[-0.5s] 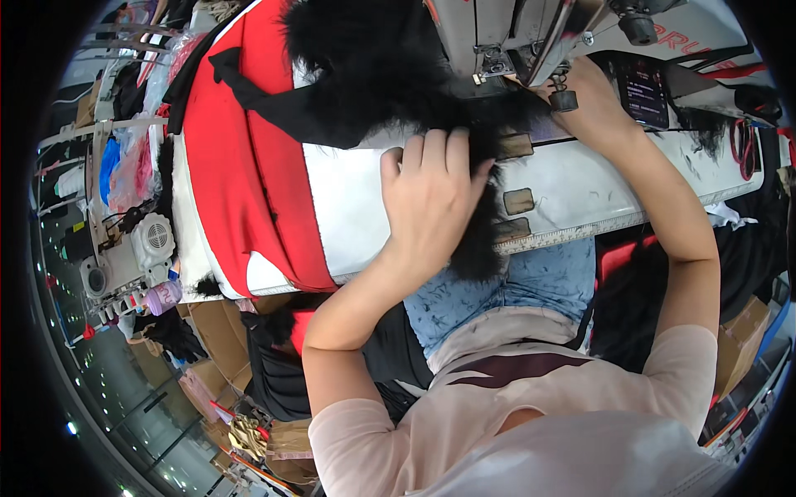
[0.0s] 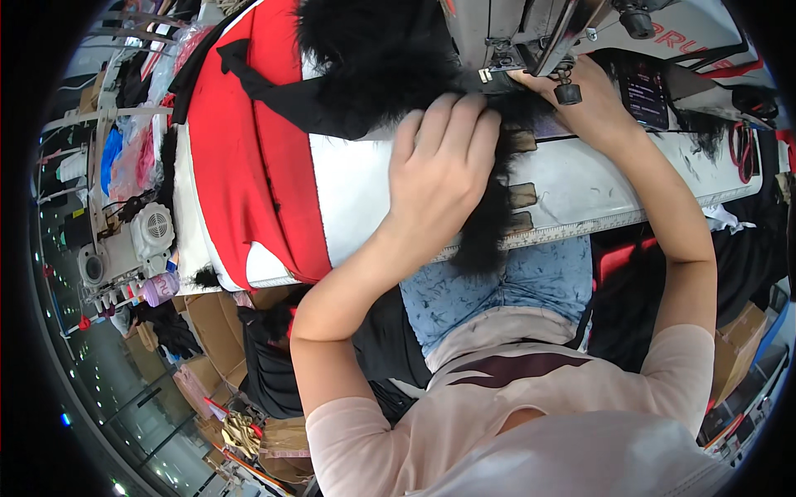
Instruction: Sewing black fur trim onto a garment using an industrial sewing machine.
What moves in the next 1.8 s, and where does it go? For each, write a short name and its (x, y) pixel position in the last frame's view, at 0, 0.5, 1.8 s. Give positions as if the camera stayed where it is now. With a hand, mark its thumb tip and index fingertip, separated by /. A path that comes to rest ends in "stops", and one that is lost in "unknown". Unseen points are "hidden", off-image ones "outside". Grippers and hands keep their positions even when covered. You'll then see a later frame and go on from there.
left hand: (475, 140)/(485, 106) (463, 114)/(482, 87) (454, 133)/(468, 96)
right hand: (542, 92)/(535, 76) (546, 95)/(543, 87) (553, 98)/(558, 97)

